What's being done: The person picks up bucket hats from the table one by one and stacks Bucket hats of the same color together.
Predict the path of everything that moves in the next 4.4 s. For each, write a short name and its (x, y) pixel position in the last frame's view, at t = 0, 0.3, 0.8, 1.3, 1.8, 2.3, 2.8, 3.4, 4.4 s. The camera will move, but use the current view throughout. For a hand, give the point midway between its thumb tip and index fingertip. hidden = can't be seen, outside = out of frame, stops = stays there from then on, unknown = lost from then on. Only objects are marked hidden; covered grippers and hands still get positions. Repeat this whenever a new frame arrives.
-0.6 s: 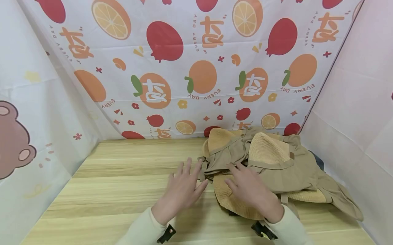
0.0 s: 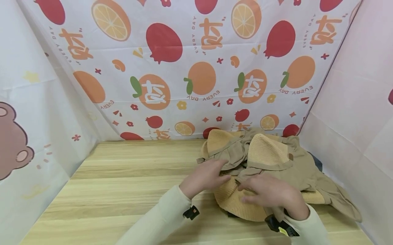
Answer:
tan bucket hat with straw crown: (275, 164) (275, 164) (275, 164) (275, 164) (275, 164) (260, 165) (238, 170) (224, 174) (210, 181)
left hand: (220, 170) (231, 170) (239, 170) (242, 168) (240, 169) (221, 168) (200, 168) (182, 170) (165, 173)
right hand: (229, 198) (231, 201) (234, 201) (234, 201) (235, 202) (234, 200) (236, 191) (249, 169) (247, 170)

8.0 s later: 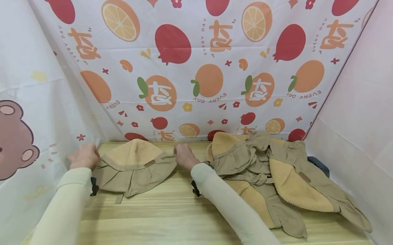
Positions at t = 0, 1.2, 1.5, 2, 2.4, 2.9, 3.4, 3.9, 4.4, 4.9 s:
tan bucket hat with straw crown: (135, 167) (140, 169) (144, 170) stops
left hand: (86, 159) (94, 155) (121, 143) (158, 151) (173, 154) (196, 157) (209, 157) (209, 160) (212, 156) (207, 158)
right hand: (166, 156) (168, 160) (168, 162) (195, 155) (223, 159) (231, 164) (234, 164) (234, 165) (235, 164) (239, 162)

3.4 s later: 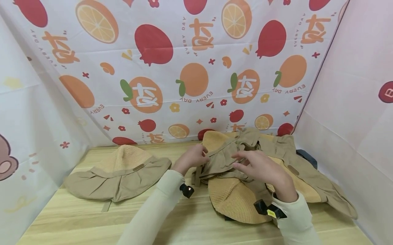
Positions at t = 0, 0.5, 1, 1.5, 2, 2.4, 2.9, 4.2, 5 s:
tan bucket hat with straw crown: (220, 153) (220, 153) (220, 153) (219, 151) (213, 155) (206, 159) (195, 164) (188, 167) (189, 165)
left hand: (198, 156) (198, 160) (202, 156) (196, 158) (183, 165) (173, 171) (159, 175) (148, 178) (144, 177)
right hand: (221, 163) (221, 163) (222, 162) (226, 160) (230, 158) (230, 158) (230, 158) (214, 145) (223, 149)

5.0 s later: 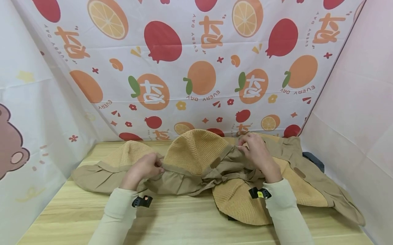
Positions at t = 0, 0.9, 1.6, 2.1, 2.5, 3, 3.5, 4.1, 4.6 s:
tan bucket hat with straw crown: (196, 164) (195, 159) (193, 158) (191, 159) (190, 158) (186, 158) (177, 160) (163, 160) (144, 156)
left hand: (150, 173) (146, 165) (144, 160) (141, 160) (142, 161) (137, 160) (128, 160) (113, 162) (89, 159)
right hand: (228, 149) (226, 147) (224, 150) (221, 153) (220, 153) (217, 154) (209, 157) (198, 158) (177, 152)

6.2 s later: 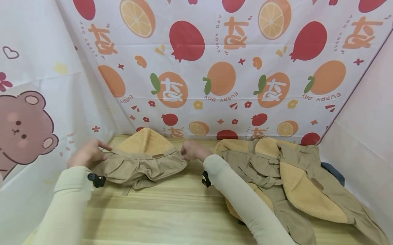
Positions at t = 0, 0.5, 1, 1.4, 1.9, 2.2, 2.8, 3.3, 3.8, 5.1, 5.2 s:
right hand: (170, 156) (170, 156) (169, 157) (163, 164) (160, 165) (160, 165) (161, 164) (176, 165) (229, 163) (304, 194) (306, 198)

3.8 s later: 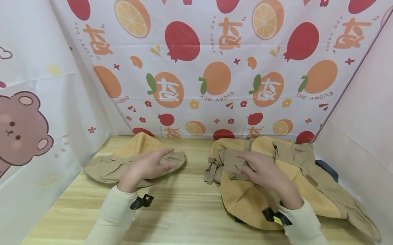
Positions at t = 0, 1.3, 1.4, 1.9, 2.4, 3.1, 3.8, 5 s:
tan bucket hat with straw crown: (314, 184) (314, 184) (314, 184) (308, 180) (308, 172) (313, 160) (276, 149) (225, 156)
right hand: (225, 162) (299, 190) (301, 195) (311, 200) (319, 191) (341, 171) (301, 152) (242, 147)

